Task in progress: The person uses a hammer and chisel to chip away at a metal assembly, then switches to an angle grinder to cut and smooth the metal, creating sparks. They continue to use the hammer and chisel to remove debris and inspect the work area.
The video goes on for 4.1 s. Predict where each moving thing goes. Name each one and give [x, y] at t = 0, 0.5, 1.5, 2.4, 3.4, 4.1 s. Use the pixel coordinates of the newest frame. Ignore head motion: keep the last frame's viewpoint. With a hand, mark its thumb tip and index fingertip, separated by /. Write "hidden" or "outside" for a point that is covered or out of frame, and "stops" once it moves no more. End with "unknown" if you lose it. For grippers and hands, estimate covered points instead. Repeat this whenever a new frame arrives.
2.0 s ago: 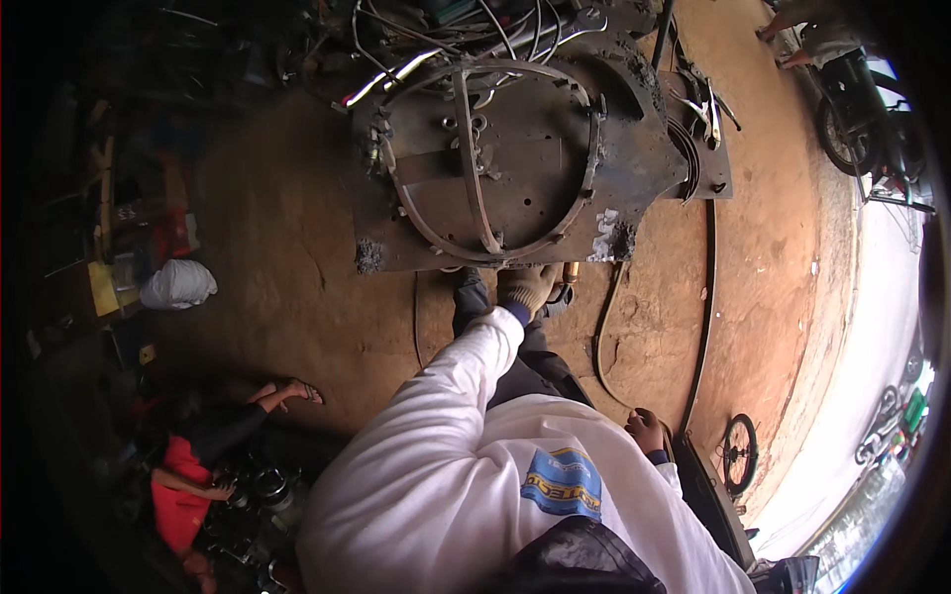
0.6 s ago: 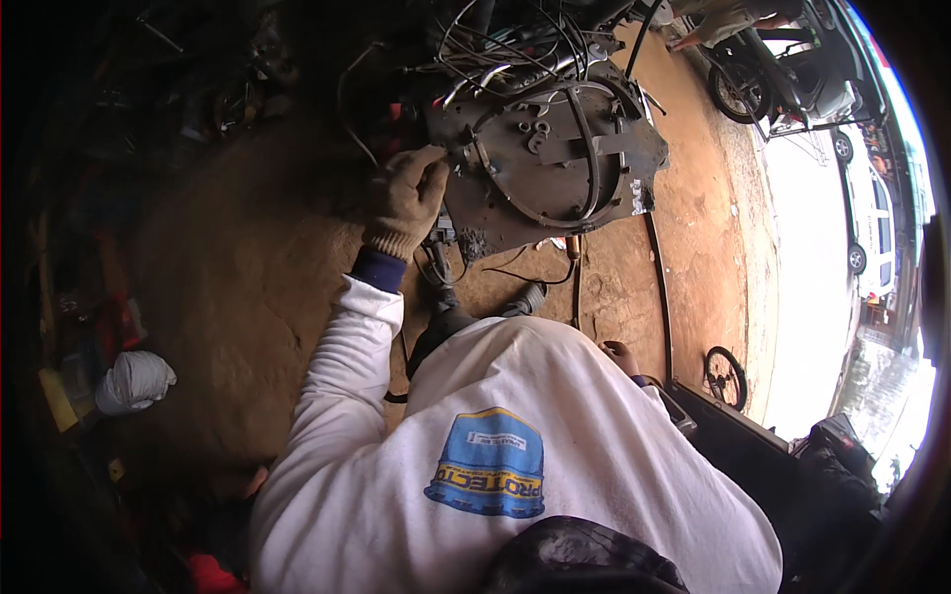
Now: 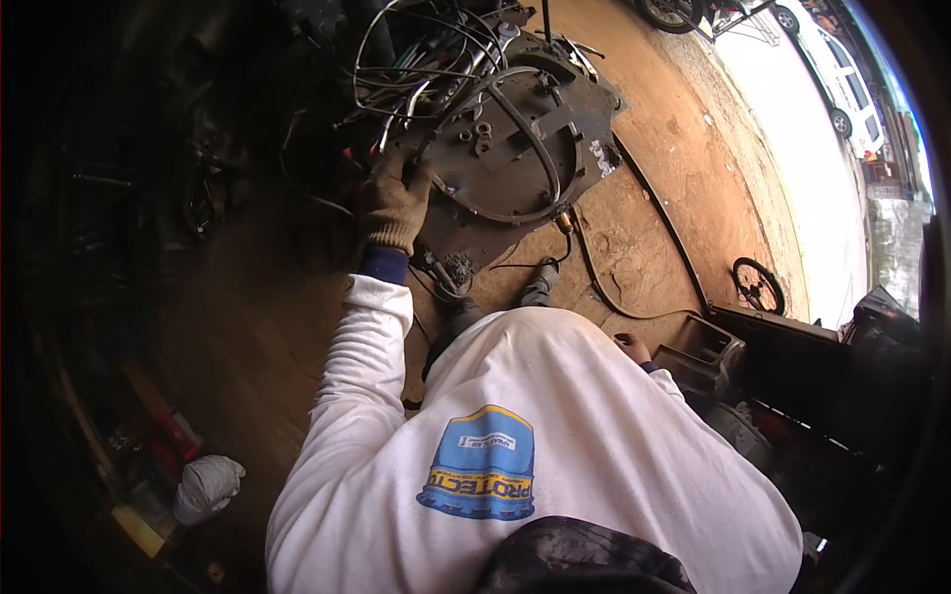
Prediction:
large open-end wrench: hidden hidden [477, 64] [501, 50] [551, 62] [575, 63]
shiny wire ring frame: [416, 62] [416, 62] [419, 50] [419, 37] [419, 52] [410, 67]
left hand: [428, 161]/[416, 153] [407, 179]/[393, 166] [413, 91]/[415, 80] [400, 88]/[416, 70] [397, 92]/[410, 76] [392, 98]/[405, 83]
right hand: [608, 336]/[613, 336] [620, 267]/[619, 266] [482, 41]/[470, 37] [493, 9]/[491, 15] [573, 72]/[569, 71] [613, 11]/[612, 5]

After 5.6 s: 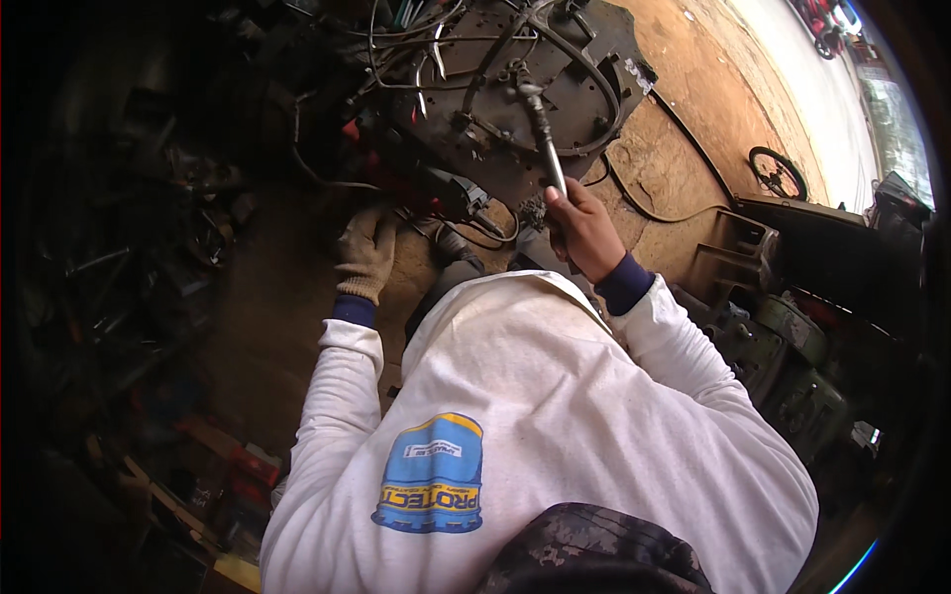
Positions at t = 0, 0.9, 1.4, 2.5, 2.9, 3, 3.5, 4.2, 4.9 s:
metal-handled hammer: [544, 141] [525, 172] [522, 167] [513, 174] [510, 173] [527, 168] [525, 178] [532, 189] [540, 176]
left hand: [389, 219]/[385, 204] [415, 196]/[410, 177] [440, 170]/[433, 146] [459, 142]/[440, 113] [459, 142]/[443, 112] [459, 142]/[444, 111] [463, 141]/[443, 112] [461, 130]/[451, 114] [469, 78]/[455, 57]
right hand: [550, 191]/[538, 194] [535, 215]/[528, 218] [532, 215]/[525, 209] [521, 218]/[520, 215] [517, 222]/[519, 217] [526, 219]/[526, 216] [535, 228]/[537, 212] [557, 252]/[563, 214] [557, 231]/[556, 208]

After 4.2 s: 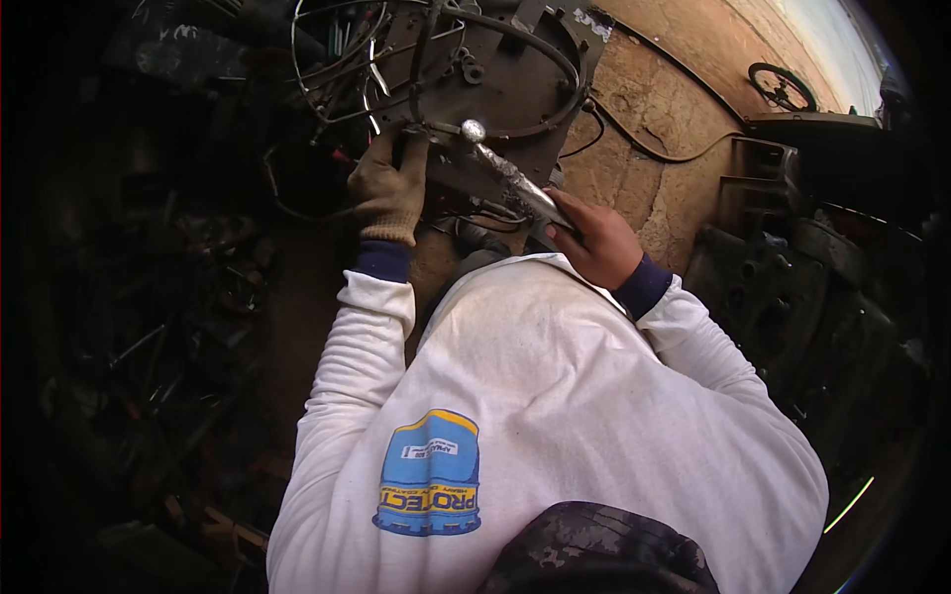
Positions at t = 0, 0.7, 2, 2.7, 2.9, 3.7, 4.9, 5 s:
metal-handled hammer: [510, 175] [515, 160] [507, 166] [483, 211] [483, 188] [487, 182] [502, 194] [502, 194]
left hand: [422, 137]/[409, 124] [401, 90]/[383, 73] [428, 50]/[413, 46] [431, 51]/[418, 49] [432, 50]/[419, 51] [420, 64]/[415, 66] [412, 49]/[420, 56] [412, 46]/[421, 58]
right hand: [551, 234]/[549, 192] [546, 212]/[542, 187] [554, 215]/[542, 179] [551, 212]/[541, 181] [547, 210]/[538, 179] [553, 203]/[553, 185] [567, 210]/[559, 194] [568, 210]/[559, 194]

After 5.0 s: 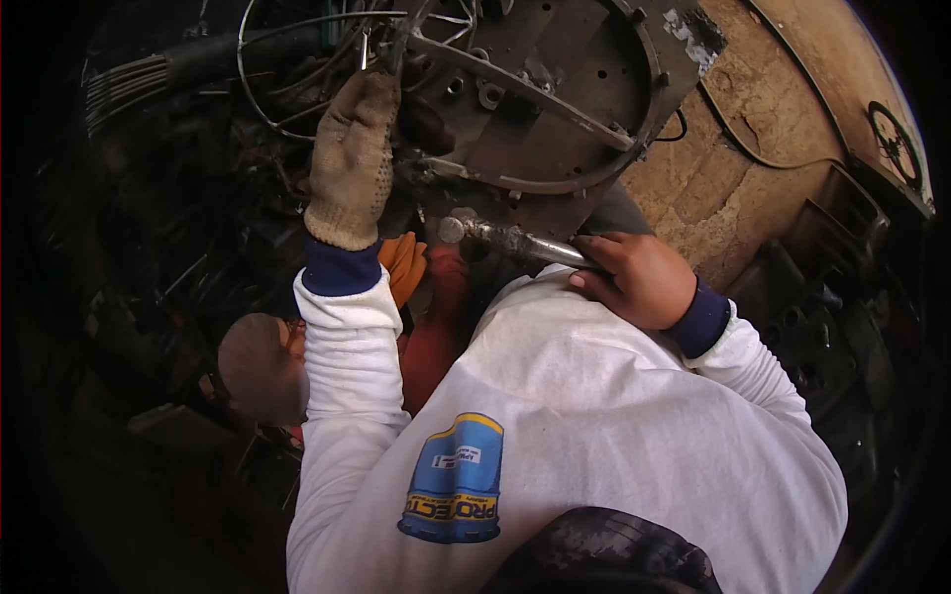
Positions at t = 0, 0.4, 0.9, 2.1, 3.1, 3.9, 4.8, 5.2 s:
metal-handled hammer: [514, 241] [522, 239] [565, 251] [751, 181] [733, 86] [729, 67] [721, 0] [621, 112]
left hand: [389, 81]/[414, 82] [394, 72]/[415, 76] [387, 91]/[402, 92] [519, 215]/[504, 187] [497, 207]/[481, 198] [483, 217]/[471, 212] [651, 198]/[605, 176] [680, 122]/[649, 112]
right hand: [579, 281]/[581, 251] [587, 277]/[590, 249] [640, 287]/[635, 251] [744, 249]/[729, 241] [752, 167]/[738, 146] [773, 122]/[758, 109] [785, 100]/[755, 69] [757, 206]/[714, 134]

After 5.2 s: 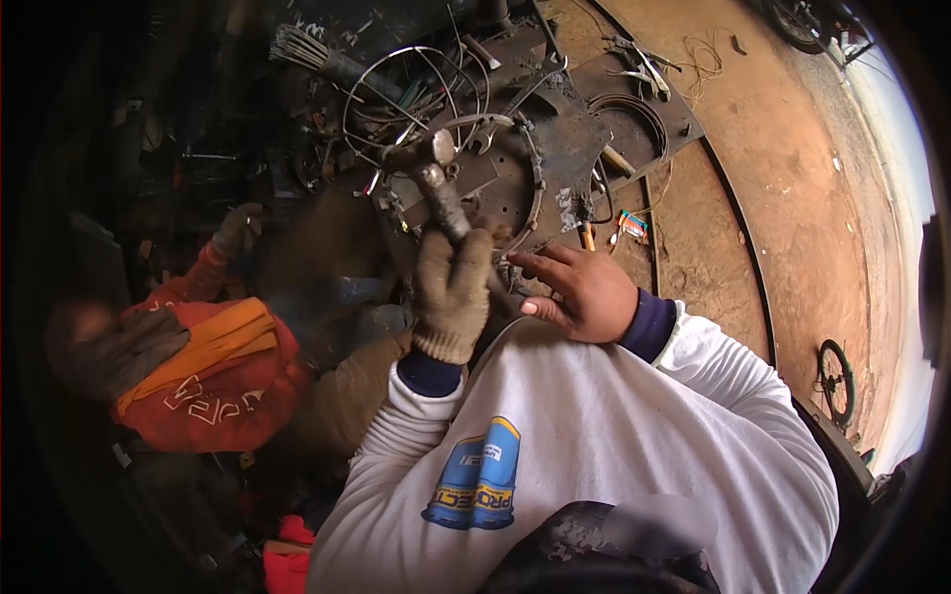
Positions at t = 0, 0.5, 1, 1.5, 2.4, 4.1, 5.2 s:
metal-handled hammer: [450, 211] [342, 149] [391, 121] [392, 112] [373, 112] stops
orange angle grinder: [587, 238] [587, 238] [587, 238] [587, 238] [587, 238] hidden [600, 267]
left hand: [477, 226]/[479, 222] [338, 173]/[332, 164] [390, 126]/[386, 115] [390, 122]/[396, 108] [408, 228]/[379, 207] [506, 255]/[469, 234] [508, 261]/[479, 233]
right hand: [532, 300]/[526, 253] [623, 284]/[632, 264] [601, 291]/[611, 274] [604, 302]/[614, 289] [617, 287]/[626, 279] [586, 262]/[594, 255] [608, 324]/[617, 320]

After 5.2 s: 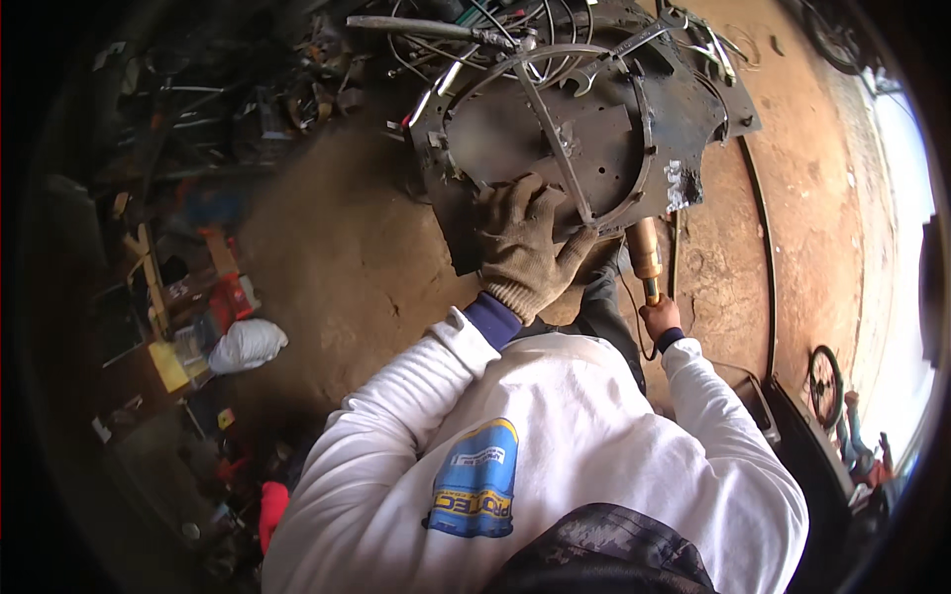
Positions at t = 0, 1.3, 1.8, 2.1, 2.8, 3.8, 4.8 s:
orange angle grinder: [643, 245] [552, 241] [320, 245] [291, 211] [325, 169] [290, 166] [376, 236]
left hand: [592, 237]/[558, 197] [570, 383]/[580, 309] [359, 368]/[373, 251] [310, 350]/[345, 226] [308, 309]/[369, 228] [283, 294]/[328, 206] [360, 297]/[376, 259]
right hand: [645, 306]/[652, 302] [535, 366]/[569, 343] [397, 402]/[409, 344] [348, 364]/[360, 300] [321, 313]/[344, 255] [310, 311]/[317, 269] [324, 281]/[363, 237]

